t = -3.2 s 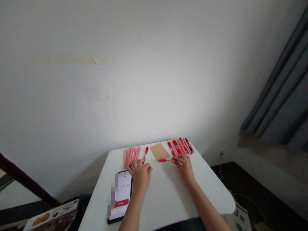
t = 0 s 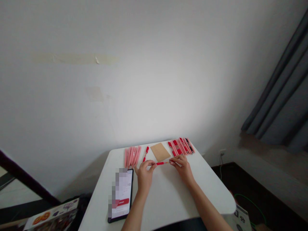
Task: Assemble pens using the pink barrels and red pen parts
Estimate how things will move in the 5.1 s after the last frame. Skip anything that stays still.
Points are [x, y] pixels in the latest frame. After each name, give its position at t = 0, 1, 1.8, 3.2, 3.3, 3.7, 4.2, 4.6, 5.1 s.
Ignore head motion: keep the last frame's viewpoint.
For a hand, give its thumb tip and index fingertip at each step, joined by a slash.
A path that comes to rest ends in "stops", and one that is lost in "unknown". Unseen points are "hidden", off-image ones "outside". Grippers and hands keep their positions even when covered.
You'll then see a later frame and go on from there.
clear pen with red grip: [164, 163] [162, 164] [162, 163] [163, 164] [163, 164] [162, 164] [164, 163] [174, 164] [178, 166]
right hand: [171, 162]/[169, 161] [169, 163]/[170, 165] [170, 162]/[171, 161] [172, 161]/[170, 164] [172, 161]/[170, 164] [172, 161]/[170, 163] [173, 160]/[174, 155] [181, 155]/[180, 156] [190, 154]/[189, 160]

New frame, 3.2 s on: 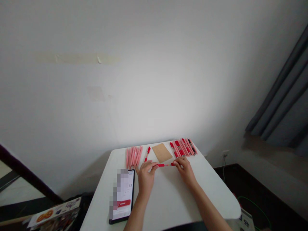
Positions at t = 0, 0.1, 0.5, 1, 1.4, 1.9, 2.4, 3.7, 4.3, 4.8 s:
clear pen with red grip: [165, 165] [164, 165] [164, 165] [166, 163] [176, 165] [181, 167] [181, 165] [174, 161] [172, 164] [172, 163]
brown paper pad: [162, 153] [162, 153] [162, 153] [162, 153] [162, 153] [162, 153] [162, 153] [165, 164] stops
right hand: [174, 161]/[172, 165] [174, 161]/[172, 164] [174, 162]/[172, 164] [176, 161]/[176, 156] [184, 156]/[182, 156] [193, 155]/[192, 161] [188, 156]/[186, 155] [170, 163]/[170, 160] [168, 166]/[168, 166] [169, 166]/[169, 166]

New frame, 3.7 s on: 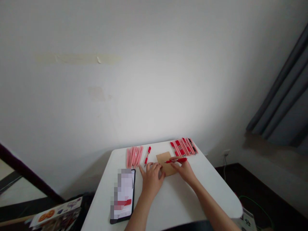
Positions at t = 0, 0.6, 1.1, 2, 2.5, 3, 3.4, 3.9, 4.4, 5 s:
clear pen with red grip: [175, 160] [173, 163] [173, 163] [176, 160] [182, 160] [183, 162] [183, 163] [181, 163] [174, 162] [171, 166]
brown paper pad: [166, 164] [166, 163] [166, 163] [166, 163] [166, 163] [166, 163] [166, 163] [162, 156] [160, 154] [160, 154]
red pen cap: hidden hidden hidden hidden [176, 161] [177, 162] [177, 163] [178, 165] [168, 158] [163, 163]
left hand: [162, 173]/[163, 167] [163, 173]/[163, 167] [163, 173]/[162, 168] [163, 173]/[162, 168] [163, 173]/[163, 168] [162, 173]/[163, 168] [163, 173]/[163, 168] [157, 165]/[159, 160] [159, 163]/[158, 156] [159, 163]/[160, 162]
right hand: [171, 163]/[171, 160] [169, 166]/[169, 165] [170, 166]/[170, 165] [172, 162]/[172, 162] [182, 155]/[178, 156] [195, 153]/[186, 163] [194, 152]/[185, 160] [184, 155]/[180, 155] [172, 162]/[170, 160] [170, 166]/[167, 165]

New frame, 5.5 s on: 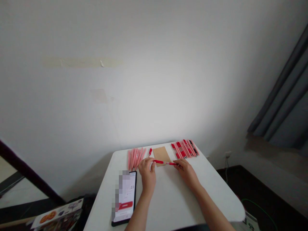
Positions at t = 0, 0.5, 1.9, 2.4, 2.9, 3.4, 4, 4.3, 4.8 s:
clear pen with red grip: [150, 155] [150, 155] [150, 155] [150, 155] [150, 155] [148, 157] [166, 162] stops
red pen cap: [151, 151] [151, 151] [151, 151] [151, 151] [151, 151] [150, 152] [174, 159] stops
left hand: [154, 162]/[155, 160] [160, 163]/[158, 156] [172, 175]/[172, 164] [164, 169]/[165, 164] [148, 166]/[147, 162] [145, 165]/[146, 162] [158, 165]/[161, 163] [158, 165]/[159, 163] [158, 165]/[160, 165]
right hand: [175, 164]/[172, 163] [182, 163]/[179, 162] [190, 155]/[190, 158] [179, 157]/[179, 158] [169, 164]/[167, 165] [170, 164]/[167, 165] [175, 158]/[176, 155] stops

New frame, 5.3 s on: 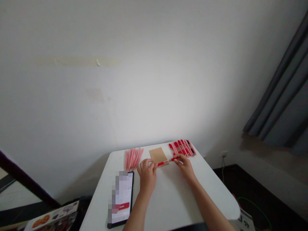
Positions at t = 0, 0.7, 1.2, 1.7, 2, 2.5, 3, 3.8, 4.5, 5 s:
clear pen with red grip: [164, 163] [164, 163] [163, 164] [163, 164] [160, 163] [155, 160] [148, 164] stops
left hand: [156, 165]/[156, 164] [157, 166]/[156, 164] [157, 166]/[157, 165] [158, 167]/[158, 165] [155, 166]/[156, 164] [152, 165]/[152, 165] [148, 168]/[145, 168] [158, 170]/[158, 168] [161, 172]/[162, 170] [158, 171]/[159, 171]
right hand: [174, 159]/[174, 158] [174, 160]/[174, 160] [173, 160]/[173, 160] [173, 160]/[173, 160] [176, 158]/[176, 158] [178, 156]/[179, 156] [177, 158]/[176, 158] [174, 163]/[173, 162] [172, 165]/[170, 164] [175, 163]/[173, 161]

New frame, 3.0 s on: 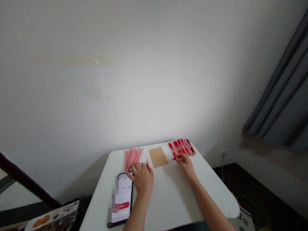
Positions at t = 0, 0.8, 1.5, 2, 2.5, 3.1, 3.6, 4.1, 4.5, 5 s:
red pen cap: [176, 158] [173, 162] [171, 163] [173, 162] [172, 163] [171, 164] [171, 164] [175, 163] [172, 169] [170, 167]
left hand: [147, 168]/[144, 168] [158, 169]/[157, 167] [161, 172]/[162, 169] [157, 171]/[158, 171] [161, 171]/[160, 168] [162, 172]/[163, 168] [162, 171]/[163, 169] [160, 170]/[161, 168] [160, 170]/[160, 167] [157, 167]/[156, 166]
right hand: [176, 158]/[176, 157] [174, 162]/[172, 161] [172, 164]/[170, 164] [174, 162]/[172, 160] [173, 164]/[171, 163] [172, 164]/[171, 164] [169, 163]/[170, 163] [176, 161]/[174, 162] [173, 165]/[171, 167] [170, 164]/[169, 164]

